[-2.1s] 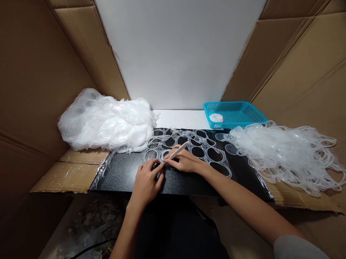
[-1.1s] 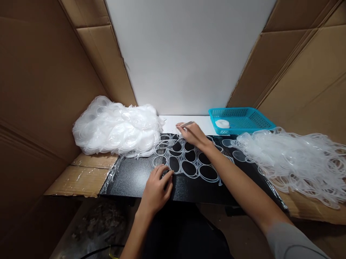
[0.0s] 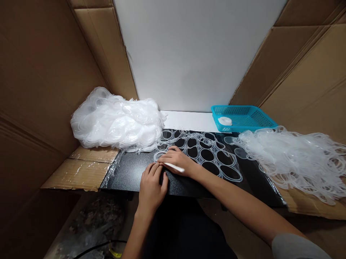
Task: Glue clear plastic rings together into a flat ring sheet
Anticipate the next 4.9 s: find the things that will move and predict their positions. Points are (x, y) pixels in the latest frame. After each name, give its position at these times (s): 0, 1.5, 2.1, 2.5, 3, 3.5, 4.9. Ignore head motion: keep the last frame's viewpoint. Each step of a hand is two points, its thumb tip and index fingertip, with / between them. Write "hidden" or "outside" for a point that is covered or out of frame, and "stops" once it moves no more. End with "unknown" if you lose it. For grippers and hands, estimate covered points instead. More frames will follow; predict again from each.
white pen-shaped tool: (173, 167) (173, 142) (170, 147) (172, 142) (173, 143) (172, 146) (174, 141)
left hand: (163, 173)/(166, 166) (164, 173)/(165, 165) (166, 173)/(165, 163) (166, 173)/(164, 164) (166, 172)/(165, 164) (166, 172)/(164, 163) (155, 180)/(157, 174)
right hand: (160, 164)/(157, 164) (162, 155)/(160, 158) (161, 159)/(159, 159) (162, 157)/(161, 158) (162, 157)/(160, 159) (162, 160)/(160, 161) (163, 152)/(160, 155)

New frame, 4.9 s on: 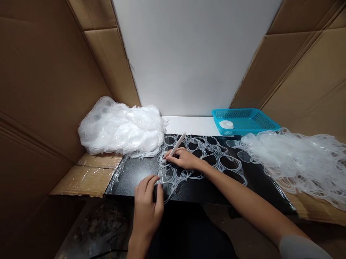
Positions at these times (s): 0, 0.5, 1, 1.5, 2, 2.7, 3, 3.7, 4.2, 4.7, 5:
white pen-shaped tool: (177, 145) (177, 146) (177, 147) (176, 166) (169, 133) (175, 145) (175, 146) (173, 152) (176, 149) (176, 148) (171, 162)
left hand: (158, 185)/(161, 179) (169, 178)/(170, 170) (169, 178)/(170, 170) (171, 178)/(171, 171) (168, 190)/(171, 183) (170, 178)/(170, 168) stops
right hand: (165, 157)/(163, 160) (166, 160)/(165, 162) (166, 160)/(164, 162) (166, 165)/(162, 165) (167, 132)/(166, 135) (164, 158)/(163, 161) (164, 159)/(163, 161) (164, 161)/(163, 164) (165, 158)/(162, 161) (165, 160)/(163, 164) (163, 164)/(161, 164)

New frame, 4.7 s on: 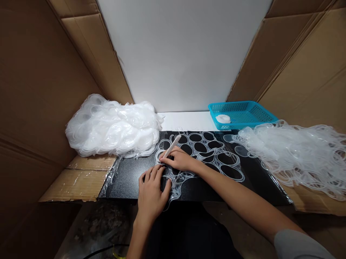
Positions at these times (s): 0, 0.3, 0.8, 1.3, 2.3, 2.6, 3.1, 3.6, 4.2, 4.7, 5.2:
white pen-shaped tool: (171, 147) (167, 161) (164, 135) (171, 136) (173, 137) (172, 140) (169, 153) (165, 144) (177, 116) (207, 114) (211, 125)
clear plastic ring sheet: (198, 157) (198, 156) (194, 159) (193, 159) (197, 157) (197, 158) (197, 157) (193, 159) (186, 163) stops
left hand: (167, 179)/(166, 168) (166, 178)/(166, 167) (167, 180)/(167, 172) (161, 177)/(162, 171) (174, 173)/(167, 157) (171, 173)/(168, 162) (172, 171)/(167, 160) (170, 171)/(167, 163) (170, 172)/(167, 164) (164, 135)/(166, 135) (171, 131)/(170, 134)
right hand: (160, 160)/(159, 163) (159, 164)/(157, 164) (161, 136)/(161, 138) (160, 142)/(157, 145) (160, 149)/(158, 152) (160, 153)/(159, 156) (160, 156)/(158, 158) (159, 144)/(158, 145) (170, 118)/(168, 121) (189, 125)/(185, 128) (192, 130)/(187, 133)

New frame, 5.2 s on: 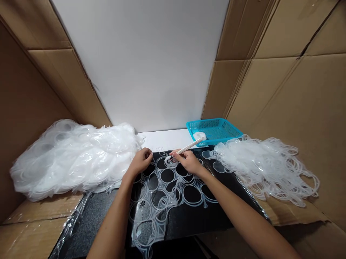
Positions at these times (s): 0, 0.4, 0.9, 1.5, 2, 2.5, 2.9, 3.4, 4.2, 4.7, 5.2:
white pen-shaped tool: (189, 147) (187, 149) (186, 150) (188, 150) (193, 148) (172, 161) (181, 161) (181, 166) (183, 164) (181, 171) (186, 166)
small bunch of clear rings: (171, 161) (170, 165) (170, 165) (171, 163) (150, 150) (145, 150) (161, 157) (168, 157) (167, 158) (164, 167) (164, 164)
left hand: (153, 155)/(152, 158) (164, 155)/(160, 162) (166, 154)/(164, 156) (170, 155)/(169, 160) (157, 149)/(153, 144) (151, 148)/(148, 144) (161, 149)/(160, 147) (174, 159)/(171, 155) (172, 161)/(170, 151) (161, 175)/(172, 159) (163, 165)/(165, 159)
right hand: (172, 154)/(169, 156) (170, 158)/(166, 161) (170, 158)/(169, 164) (170, 158)/(167, 160) (175, 153)/(171, 156) (166, 155)/(163, 157) (166, 154)/(169, 153) (169, 158)/(171, 155) (171, 156)/(170, 154) (167, 178)/(173, 160) (167, 168)/(175, 158)

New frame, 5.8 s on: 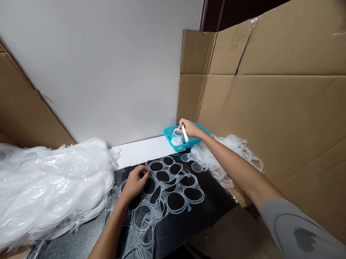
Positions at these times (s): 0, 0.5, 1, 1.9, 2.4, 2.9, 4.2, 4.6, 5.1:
white pen-shaped tool: (185, 133) (181, 134) (180, 134) (176, 144) (179, 134) hidden (177, 130) (177, 136) (177, 135)
right hand: (178, 132)/(181, 127) (177, 137)/(180, 131) (177, 134)/(180, 131) (174, 144)/(175, 142) (174, 132)/(178, 134) unknown

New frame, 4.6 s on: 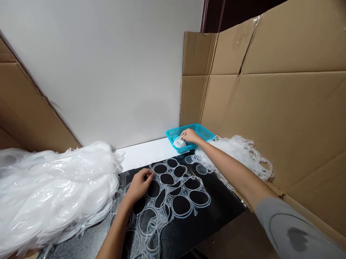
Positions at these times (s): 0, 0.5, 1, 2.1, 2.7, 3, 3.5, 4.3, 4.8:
white pen-shaped tool: (181, 137) (181, 136) (180, 148) (193, 198) (250, 119) (233, 149) (237, 156) (146, 205) (167, 183)
clear plastic ring sheet: (163, 198) (163, 198) (163, 198) (164, 197) (228, 144) (220, 153) (215, 162) stops
second clear plastic ring sheet: hidden hidden hidden hidden hidden hidden hidden (61, 196) (138, 175)
left hand: (153, 175)/(155, 176) (154, 174)/(155, 176) (154, 173)/(155, 175) (163, 198)/(160, 179) (212, 138)/(209, 137) (211, 160)/(205, 149) (151, 152)/(138, 136) (77, 170)/(82, 171) (123, 149)/(123, 145)
right hand: (182, 139)/(179, 139) (181, 135)/(177, 137) (182, 148)/(181, 148) (184, 191)/(178, 180) (247, 109)/(242, 107) (232, 138)/(227, 135) (233, 142)/(227, 135) (139, 194)/(133, 186) (157, 160)/(151, 162)

